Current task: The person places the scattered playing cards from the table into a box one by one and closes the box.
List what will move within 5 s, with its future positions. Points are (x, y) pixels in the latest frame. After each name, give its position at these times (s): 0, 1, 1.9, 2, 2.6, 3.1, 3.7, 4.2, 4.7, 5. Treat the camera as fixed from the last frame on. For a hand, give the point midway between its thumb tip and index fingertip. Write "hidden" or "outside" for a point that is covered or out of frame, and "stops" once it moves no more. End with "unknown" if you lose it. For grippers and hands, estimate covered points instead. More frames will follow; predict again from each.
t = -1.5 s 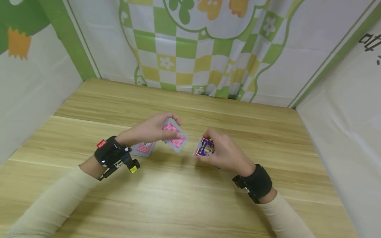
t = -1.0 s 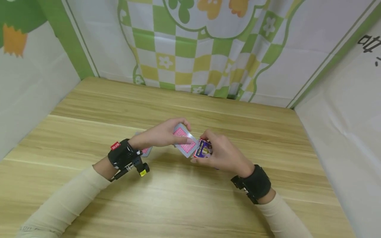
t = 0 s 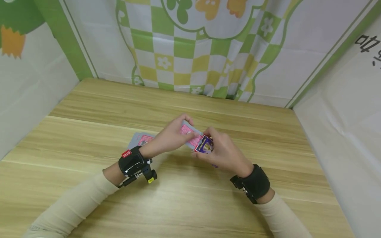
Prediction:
pink-backed playing card: (192, 136) (200, 137) hidden hidden hidden hidden hidden hidden hidden hidden
pink-backed playing card: (144, 142) (144, 142) (144, 142) (144, 142) (143, 144) (160, 142) (186, 134) (190, 132) (191, 133) (198, 138)
left hand: (189, 130) (190, 132) (167, 133) (156, 133) (145, 143) (162, 142) (186, 131) (189, 128) (190, 134) (196, 136)

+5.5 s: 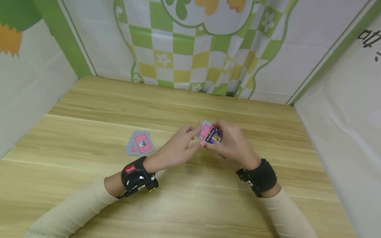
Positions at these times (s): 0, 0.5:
left hand: (198, 132) (201, 140)

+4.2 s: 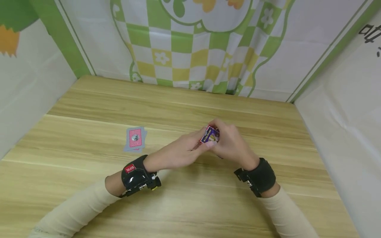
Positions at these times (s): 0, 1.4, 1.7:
purple playing card box: (212, 136) (206, 141) (205, 142)
pink-backed playing card: (135, 138) (163, 131) (178, 134)
left hand: (206, 133) (163, 130) (177, 131)
right hand: (199, 135) (193, 141) (192, 143)

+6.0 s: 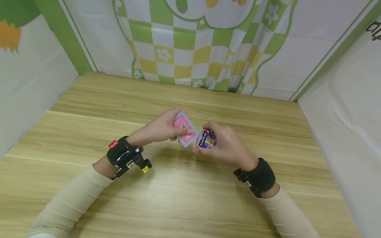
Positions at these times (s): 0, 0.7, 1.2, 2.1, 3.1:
purple playing card box: (208, 140) (207, 141) (208, 140) (206, 140) (214, 132)
left hand: (185, 127) (186, 125) (186, 127) (192, 126) (202, 133)
right hand: (194, 141) (193, 141) (194, 140) (193, 139) (201, 131)

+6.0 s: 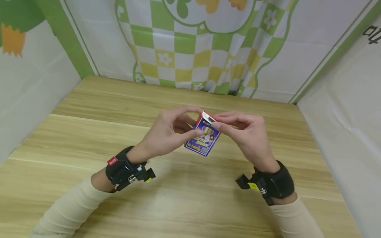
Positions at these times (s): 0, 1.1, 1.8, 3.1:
purple playing card box: (204, 135) (193, 131) (193, 131) (205, 134)
left hand: (197, 122) (201, 131) (200, 131) (201, 137)
right hand: (211, 123) (206, 125) (207, 124) (194, 126)

